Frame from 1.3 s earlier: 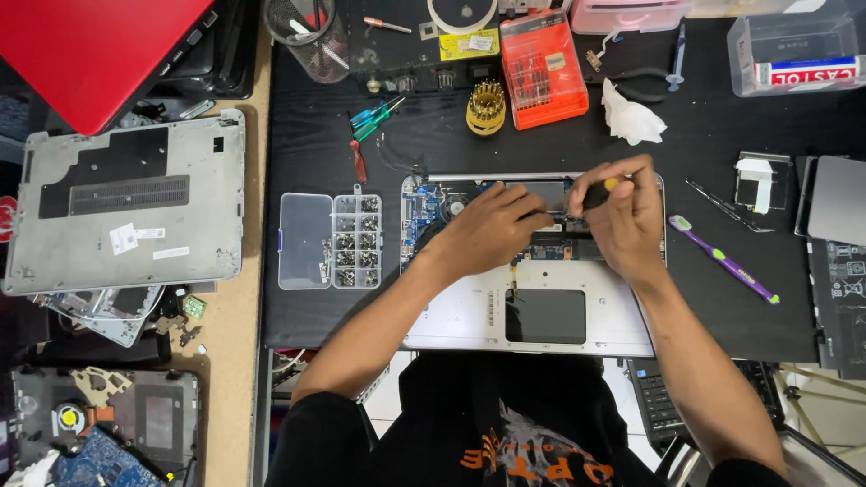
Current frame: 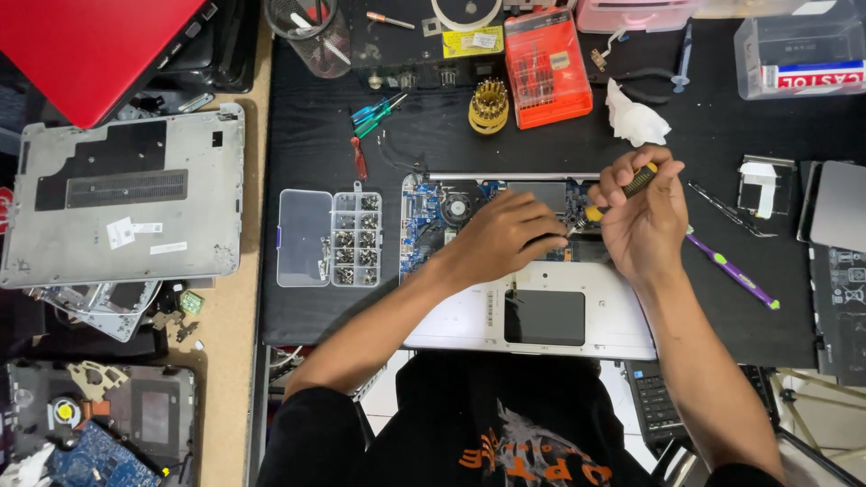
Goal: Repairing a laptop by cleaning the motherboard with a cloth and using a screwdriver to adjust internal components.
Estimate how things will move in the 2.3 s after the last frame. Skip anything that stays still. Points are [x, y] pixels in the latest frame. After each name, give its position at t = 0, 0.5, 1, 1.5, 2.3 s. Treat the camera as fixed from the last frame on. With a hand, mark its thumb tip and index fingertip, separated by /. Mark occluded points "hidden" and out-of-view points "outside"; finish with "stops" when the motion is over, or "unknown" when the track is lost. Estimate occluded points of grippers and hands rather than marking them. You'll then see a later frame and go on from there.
yellow and black screwdriver: [616, 195] [600, 196] [605, 191] [578, 199] [568, 211]
left hand: [566, 242]/[564, 234] [553, 231]/[547, 236] [497, 210]/[496, 208] [344, 222]/[340, 222] [421, 222]/[419, 216]
right hand: [683, 165]/[638, 163] [618, 189]/[602, 169] [595, 192]/[585, 181] [567, 198]/[594, 192] [556, 210]/[583, 207]

